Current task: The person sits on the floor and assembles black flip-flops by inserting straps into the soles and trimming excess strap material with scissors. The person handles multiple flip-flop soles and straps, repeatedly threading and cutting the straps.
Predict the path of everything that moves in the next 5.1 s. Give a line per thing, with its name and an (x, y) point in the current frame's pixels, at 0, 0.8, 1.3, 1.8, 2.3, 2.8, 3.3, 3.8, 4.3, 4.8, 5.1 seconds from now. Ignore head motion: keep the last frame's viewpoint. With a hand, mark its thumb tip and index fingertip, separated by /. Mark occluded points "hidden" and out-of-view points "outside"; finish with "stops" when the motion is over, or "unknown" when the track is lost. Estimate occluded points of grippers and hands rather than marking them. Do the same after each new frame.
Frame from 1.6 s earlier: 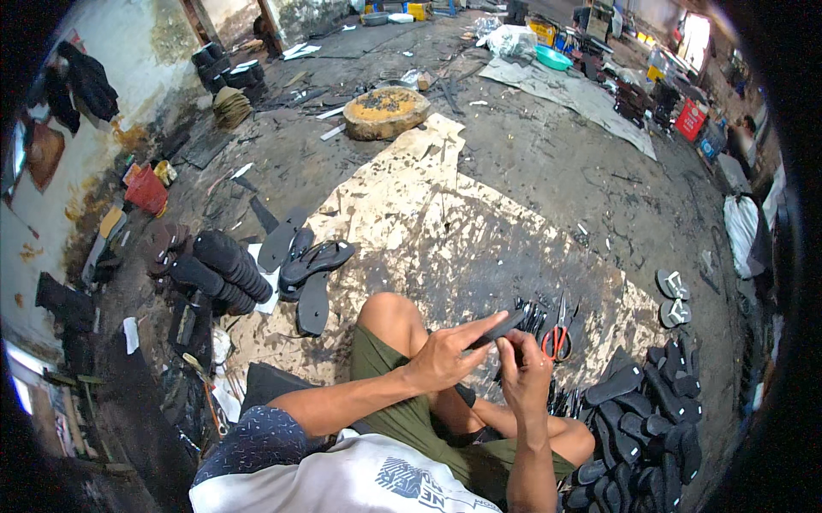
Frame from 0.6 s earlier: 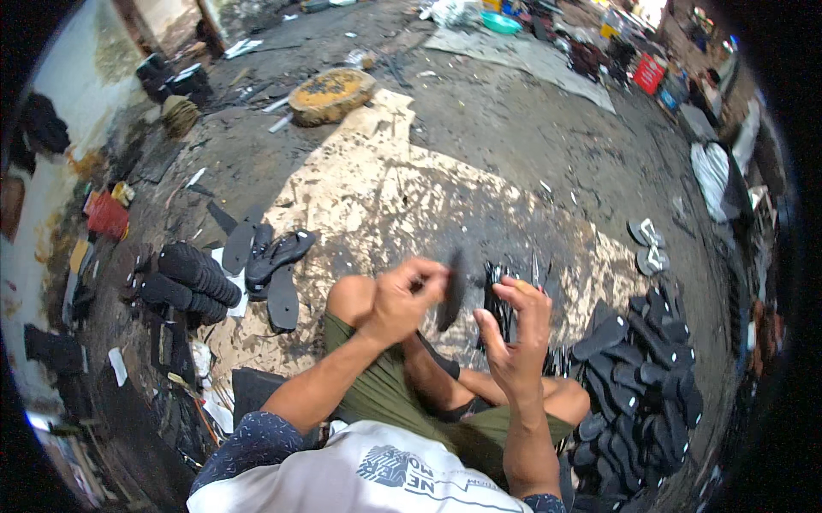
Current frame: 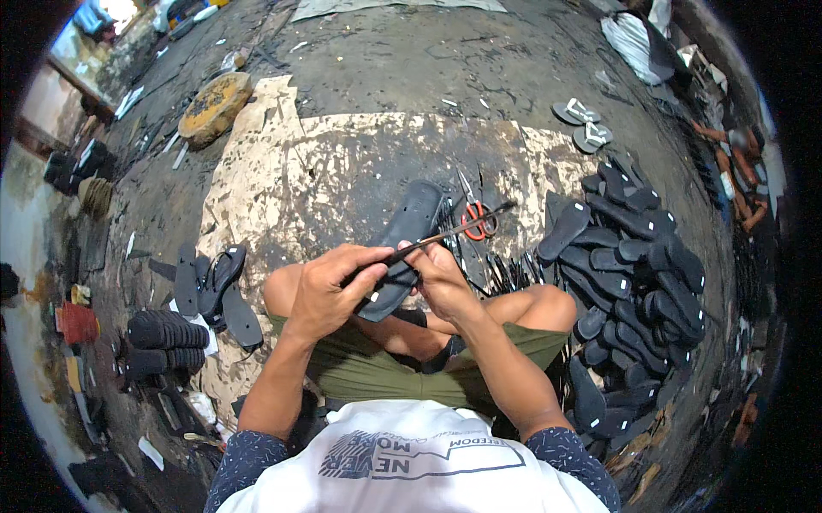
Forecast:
black flip-flop sole: (403, 244) (354, 241) (366, 262) (366, 256) (370, 254) (374, 255) (372, 255) (346, 266) (329, 253) stops
black flip-flop strap: (424, 241) (371, 270) (395, 311) (395, 308) (396, 301) (401, 302) (405, 306) (361, 318) stops
orange-handled scissors: (475, 212) (475, 212) (475, 212) (475, 212) (475, 212) (475, 212) (475, 212) (477, 207) (442, 285) (435, 302) (436, 300)
left hand: (382, 274)/(384, 251) (328, 197)/(346, 188) (370, 253)/(367, 234) (381, 259)/(381, 246) (383, 260)/(373, 241) (387, 259)/(379, 242) (383, 258)/(372, 245) (330, 244)/(336, 230) (335, 242)/(333, 222) (338, 249)/(333, 223) (342, 254)/(337, 229)
right hand: (406, 245)/(398, 247) (420, 246)/(418, 238) (401, 235)/(403, 226) (390, 247)/(400, 240) (390, 248)/(400, 240) (392, 243)/(397, 238) (388, 243)/(400, 236) (473, 197)/(476, 204) (442, 290)/(430, 289) (429, 319)/(426, 315) (425, 316)/(429, 316)

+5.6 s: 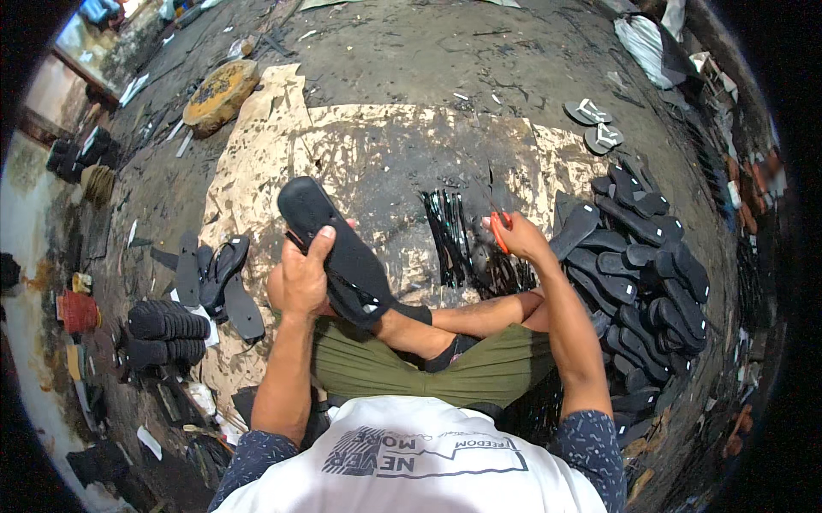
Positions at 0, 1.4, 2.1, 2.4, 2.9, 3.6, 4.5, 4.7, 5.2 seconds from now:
black flip-flop sole: (335, 251) (349, 250) (364, 254) (364, 251) (375, 252) (379, 255) (384, 252) (387, 258) (391, 258)
black flip-flop strap: (360, 298) (396, 287) (401, 315) (403, 312) (406, 310) (405, 317) (408, 311) (405, 315) (410, 317)
left hand: (323, 229)/(325, 219) (339, 235)/(328, 212) (375, 259)/(369, 230) (377, 265)/(373, 239) (385, 263)/(372, 239) (387, 268)/(372, 246) (389, 264)/(376, 244) (388, 271)/(374, 244) (392, 267)/(381, 243)
right hand: (485, 224)/(505, 230) (430, 202)/(439, 194) (395, 244)/(397, 230) (389, 249)/(393, 236) (398, 240)/(417, 219) (399, 250)/(416, 224) (400, 248)/(410, 240) (399, 257)/(406, 250) (404, 250)/(412, 247)

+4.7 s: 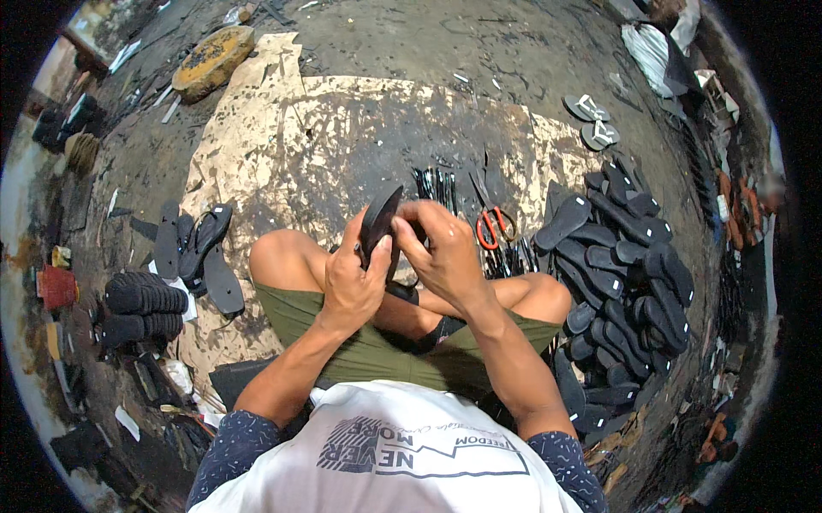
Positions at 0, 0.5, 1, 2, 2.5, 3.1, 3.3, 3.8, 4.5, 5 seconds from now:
black flip-flop sole: (381, 231) (386, 232) (389, 226) (400, 234) (404, 233) (405, 216) (405, 215) (234, 337) stops
black flip-flop sole: (563, 222) (563, 222) (563, 222) (563, 222) (563, 222) (563, 222) (563, 222) (563, 228) (332, 307) (343, 326)
black flip-flop strap: hidden hidden hidden hidden hidden hidden hidden hidden (430, 202) (328, 213)
left hand: (386, 243)/(373, 215) (390, 240)/(380, 214) (394, 240)/(385, 207) (393, 232)/(355, 170) (399, 241)/(402, 213) (390, 244)/(389, 194) (394, 239)/(388, 192) (121, 234)/(108, 206) (294, 277)/(271, 231) (324, 193)/(327, 175)
right hand: (400, 229)/(408, 222) (404, 223)/(412, 220) (400, 221)/(408, 209) (412, 236)/(420, 226) (414, 240)/(425, 237) (402, 234)/(414, 230) (405, 233)/(413, 226) (571, 201)/(587, 212) (431, 199)/(437, 195) (456, 184)/(462, 185)

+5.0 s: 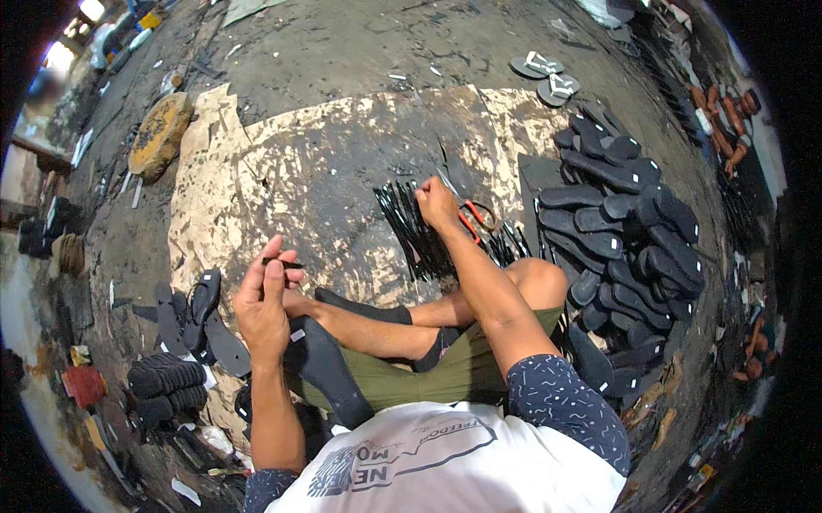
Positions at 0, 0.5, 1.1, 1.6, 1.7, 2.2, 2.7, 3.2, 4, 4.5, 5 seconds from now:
black flip-flop sole: (326, 369) (326, 369) (326, 369) (311, 368) (306, 331) (310, 308) (332, 273) (328, 276) (340, 259) (379, 246) (299, 275)
black flip-flop strap: (295, 265) (338, 270) (351, 289) (400, 411) (387, 385) (351, 310) hidden hidden (368, 211) (265, 288) (359, 289)
left hand: (274, 261)/(274, 239) (320, 267)/(318, 246) (308, 310)/(289, 277) (295, 351)/(291, 330) (296, 320)/(287, 296) (320, 315)/(302, 285) (353, 295)/(320, 250) (341, 291)/(314, 247) (298, 276)/(288, 257) (311, 283)/(312, 263) (281, 247)/(290, 224)
right hand: (418, 190)/(425, 188) (369, 244)/(361, 224) (365, 300)/(358, 290) (461, 504)/(421, 490) (363, 364)/(355, 344) (336, 318)/(343, 309) (356, 276)/(359, 264) (350, 274)/(354, 265) (360, 281)/(336, 300) (387, 231)/(372, 238) (421, 250)/(417, 247)

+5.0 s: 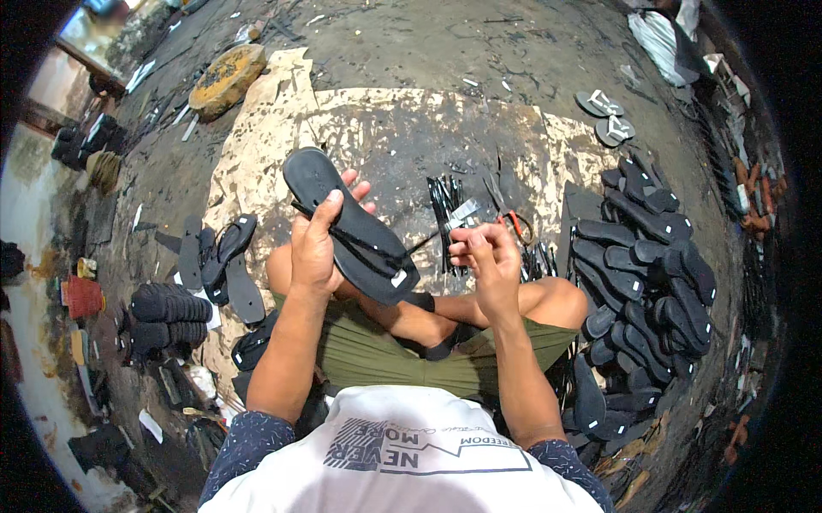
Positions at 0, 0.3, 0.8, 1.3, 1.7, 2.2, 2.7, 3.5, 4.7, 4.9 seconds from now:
black flip-flop sole: (351, 226) (376, 244) (368, 235) (372, 234) (389, 230) (393, 233) (401, 219) (230, 250) stops
black flip-flop strap: (401, 256) (415, 291) (405, 295) (407, 292) (412, 293) (416, 293) (410, 298) hidden hidden hidden
black flip-flop sole: (606, 232) (606, 232) (606, 232) (606, 232) (606, 232) (606, 232) (606, 232) (606, 232) (306, 290) (334, 333)
left hand: (341, 196)/(352, 180) (381, 234)/(381, 213) (390, 246)/(390, 233) (393, 244)/(383, 224) (400, 239)/(364, 190) (389, 246)/(389, 220) (390, 253)/(382, 214) (202, 262)/(168, 229) (273, 265)/(248, 240) (297, 312)/(273, 282)
right hand: (469, 234)/(465, 232) (431, 205)/(434, 195) (403, 234)/(412, 222) (402, 235)/(412, 226) (406, 245)/(414, 235) (408, 238)/(415, 234) (400, 242)/(412, 238) (438, 227)/(445, 204) (428, 231)/(428, 204) (457, 215)/(462, 212)

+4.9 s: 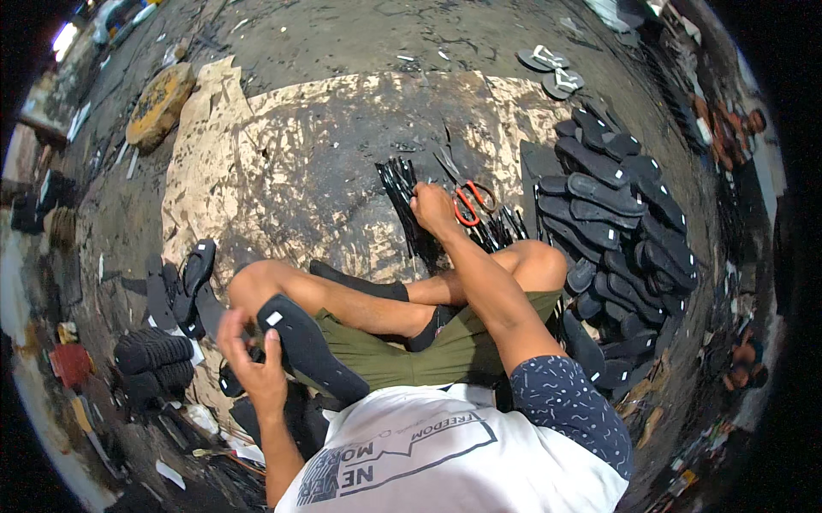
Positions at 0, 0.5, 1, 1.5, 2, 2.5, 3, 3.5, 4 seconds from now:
black flip-flop sole: (311, 349) (322, 362) (322, 362) (322, 362) (314, 363) (311, 299) (323, 265) (342, 250) (354, 257)
black flip-flop strap: (411, 199) (308, 273) (345, 251) (334, 261) (402, 339) (322, 284) (362, 269) (378, 248) (341, 288)
left hand: (269, 335)/(238, 310) (277, 249)/(273, 231) (313, 248)/(299, 220) (326, 270)/(315, 241) (313, 355)/(274, 322) (315, 289)/(302, 265) (341, 291)/(315, 244) (351, 261)/(327, 216) (340, 267)/(336, 230)
right hand: (411, 196)/(416, 191) (409, 178)/(417, 176) (368, 231)/(360, 216) (339, 272)/(334, 252) (485, 499)/(467, 491) (338, 295)/(343, 279) (342, 271)/(351, 258) (356, 242)/(363, 226) (368, 251)/(371, 236)

